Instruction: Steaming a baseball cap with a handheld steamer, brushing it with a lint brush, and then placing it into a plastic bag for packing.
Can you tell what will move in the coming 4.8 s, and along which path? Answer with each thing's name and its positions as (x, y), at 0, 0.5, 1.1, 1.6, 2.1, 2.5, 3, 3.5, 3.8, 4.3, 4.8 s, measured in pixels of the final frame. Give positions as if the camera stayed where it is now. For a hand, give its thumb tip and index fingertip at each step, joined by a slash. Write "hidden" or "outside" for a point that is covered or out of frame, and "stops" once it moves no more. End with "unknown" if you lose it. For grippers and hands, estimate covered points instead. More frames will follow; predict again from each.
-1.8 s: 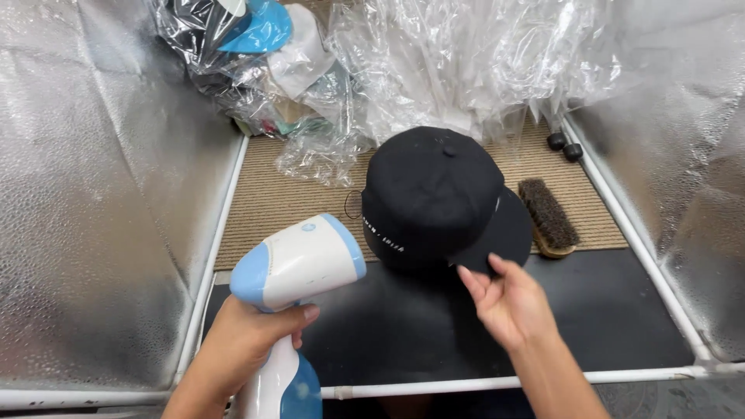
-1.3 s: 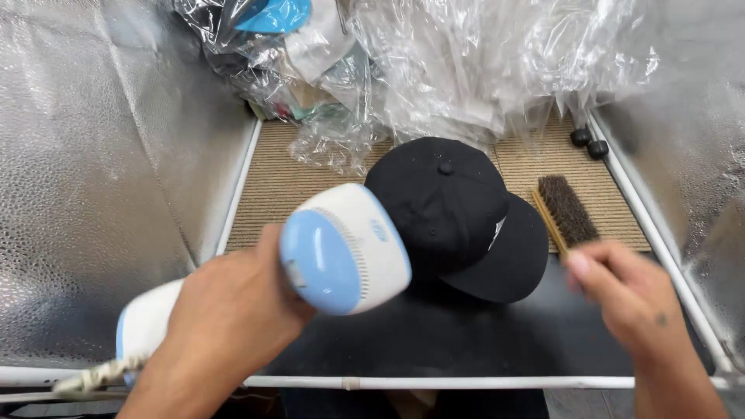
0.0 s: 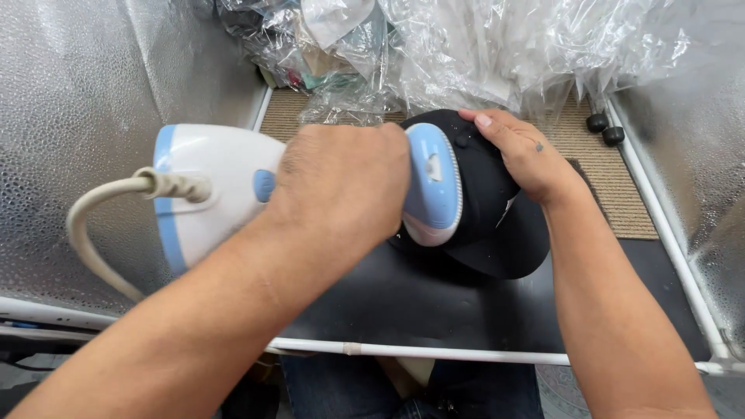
black baseball cap: (477, 193) (485, 197) (473, 194) (456, 188) (453, 181) (491, 187) (464, 196) (465, 196) (449, 232) (449, 216) (451, 200)
white and blue handheld steamer: (305, 189) (323, 169) (310, 180) (284, 220) (340, 258) (381, 253) (320, 226) (307, 202) (370, 157) (341, 169) (291, 179)
left hand: (373, 179)/(382, 165) (390, 157)/(401, 158) (376, 181)/(381, 151) (298, 217)/(304, 210) (356, 252)/(354, 245) (401, 264)/(372, 224) (352, 235)/(317, 163) (350, 196)/(358, 180) (456, 187)/(455, 172) (412, 179)/(419, 151) (360, 174)/(367, 151)
right hand: (478, 117)/(458, 115) (477, 119)/(457, 116) (477, 120)/(459, 116) (475, 112)/(456, 113) (481, 108)/(456, 113) (508, 151)/(494, 143) (509, 243)/(512, 228) (513, 118)/(506, 98) (476, 124)/(457, 111) stops

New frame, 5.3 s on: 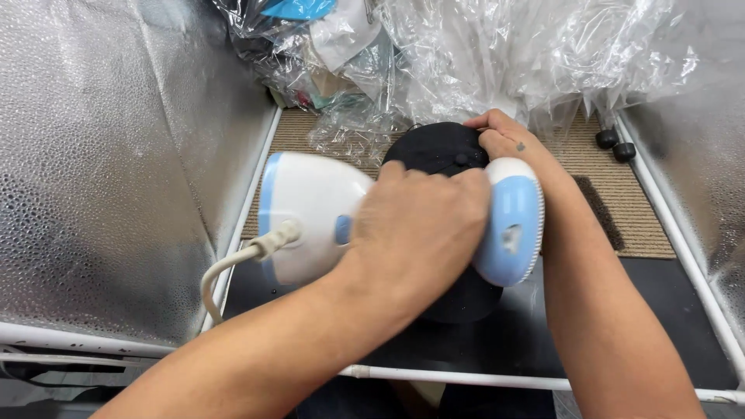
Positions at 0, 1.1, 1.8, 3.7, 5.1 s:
black baseball cap: (448, 204) (446, 218) (444, 208) (438, 228) (440, 265)
white and blue handheld steamer: (390, 221) (290, 249) (396, 305) (249, 150) (248, 147)
wooden lint brush: (600, 214) (600, 214) (600, 214) (600, 214) (462, 242)
left hand: (462, 198)/(460, 203) (317, 243)/(314, 239) (438, 306)/(446, 294) (298, 211)/(255, 200) (405, 319)/(388, 294)
right hand: (489, 139)/(464, 130) (483, 147)/(459, 136) (487, 139)/(464, 134) (599, 248)/(629, 192) (479, 260)/(476, 221)

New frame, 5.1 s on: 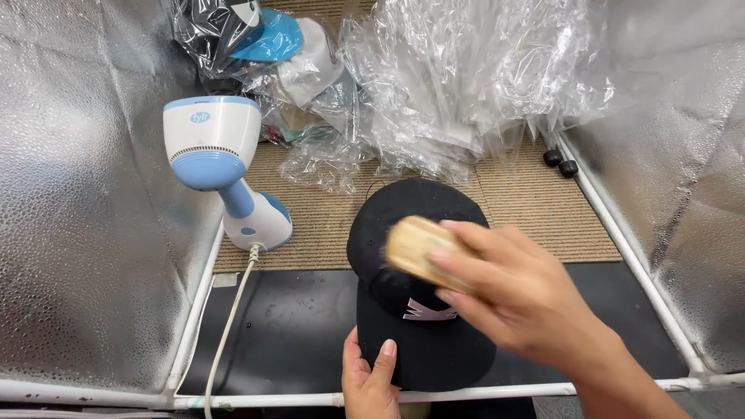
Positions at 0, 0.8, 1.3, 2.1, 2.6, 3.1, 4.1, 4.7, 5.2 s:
black baseball cap: (419, 285) (420, 263) (421, 269) (421, 274) (419, 280) (420, 285) (423, 284) (423, 276) (422, 276)
wooden lint brush: (436, 258) (451, 153) (462, 179) (513, 252) (481, 212) (384, 158) (427, 205) (502, 241) (499, 200)
left hand: (389, 341)/(371, 318) (454, 309)/(461, 292) (448, 314)/(450, 288) (447, 309)/(443, 283) stops
right hand: (454, 275)/(447, 238) (441, 191)/(431, 168) (470, 177)/(469, 172) (528, 247)/(524, 233) (482, 247)/(481, 221) (388, 178)/(392, 161) (451, 222)/(439, 197) (508, 247)/(499, 222) (497, 197)/(493, 176)

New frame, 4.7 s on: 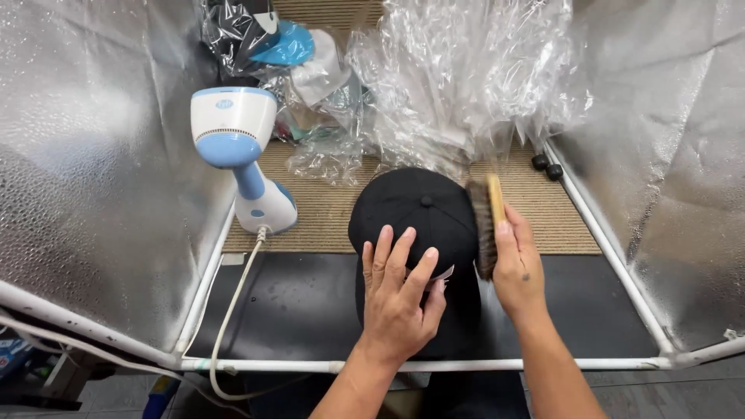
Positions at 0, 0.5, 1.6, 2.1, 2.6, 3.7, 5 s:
black baseball cap: (417, 250) (415, 251) (422, 277) (419, 253) stops
wooden lint brush: (489, 223) (486, 185) (467, 227) (344, 191) (332, 216) (345, 299) (380, 311)
left hand: (437, 277)/(435, 252) (438, 278)/(435, 253) (456, 244)/(451, 196) (359, 188)/(338, 191) (337, 213)/(326, 214) (344, 319)/(338, 296) (375, 328)/(380, 301)
right hand: (493, 228)/(487, 209) (484, 181)/(482, 166) (454, 246)/(461, 199) (439, 202)/(446, 184) (427, 175)/(441, 180) (406, 174)/(395, 172) (406, 173)/(396, 168)

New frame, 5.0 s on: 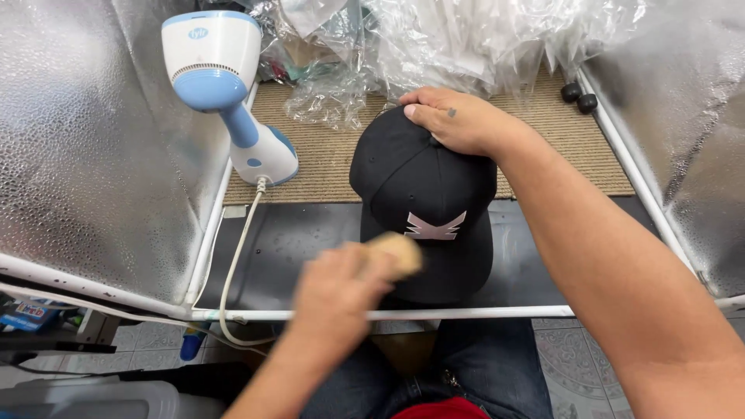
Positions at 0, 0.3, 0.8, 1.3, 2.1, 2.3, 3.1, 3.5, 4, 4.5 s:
black baseball cap: (425, 200) (425, 193) (423, 192) (429, 210) (416, 205) (421, 209) (438, 199) (468, 195) (466, 195) (480, 196)
wooden lint brush: (384, 261) (453, 271) (460, 256) (343, 179) (334, 160) (418, 116) (341, 181) (354, 223) (368, 190) (442, 172)
left hand: (380, 278)/(384, 251) (438, 286)/(457, 273) (450, 264)/(469, 249) (349, 175)/(329, 153) (342, 143)/(330, 136) (423, 149)/(416, 119) (322, 172)/(327, 165) (361, 231)/(346, 206) (378, 204)/(352, 181) (452, 203)/(432, 168)
right hand: (411, 107)/(400, 103) (410, 109)/(401, 103) (406, 105)/(396, 103) (406, 105)/(399, 103) (450, 188)/(465, 144) (452, 195)/(478, 149) (478, 172)/(499, 127) (487, 112)/(473, 103) (468, 110)/(456, 103) (470, 113)/(458, 104)

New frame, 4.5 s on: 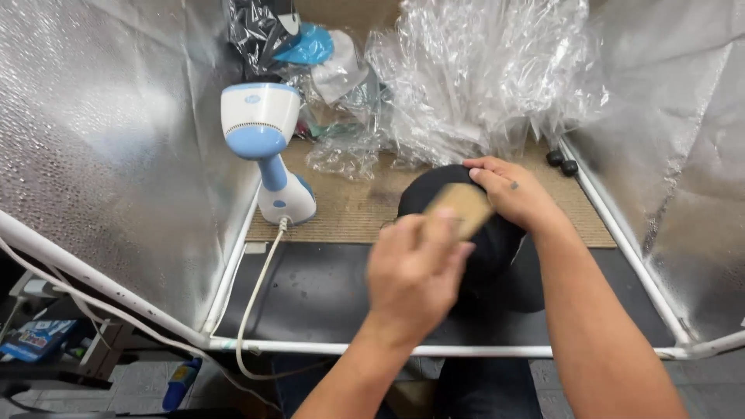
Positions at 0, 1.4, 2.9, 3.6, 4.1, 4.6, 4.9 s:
black baseball cap: (483, 242) (460, 230) (451, 235) (473, 238) (477, 239) (472, 242) (467, 237)
wooden lint brush: (454, 218) (383, 205) (382, 236) (414, 263) (410, 210) (448, 182) (390, 229)
left hand: (463, 243)/(446, 215) (370, 187)/(379, 184) (386, 220)/(378, 217) (422, 279)/(404, 252) (424, 225)/(406, 200) (445, 185)/(428, 167) (392, 220)/(384, 222)
right hand: (474, 172)/(464, 165) (497, 210)/(515, 189) (475, 169)/(464, 164) (496, 186)/(478, 176) stops

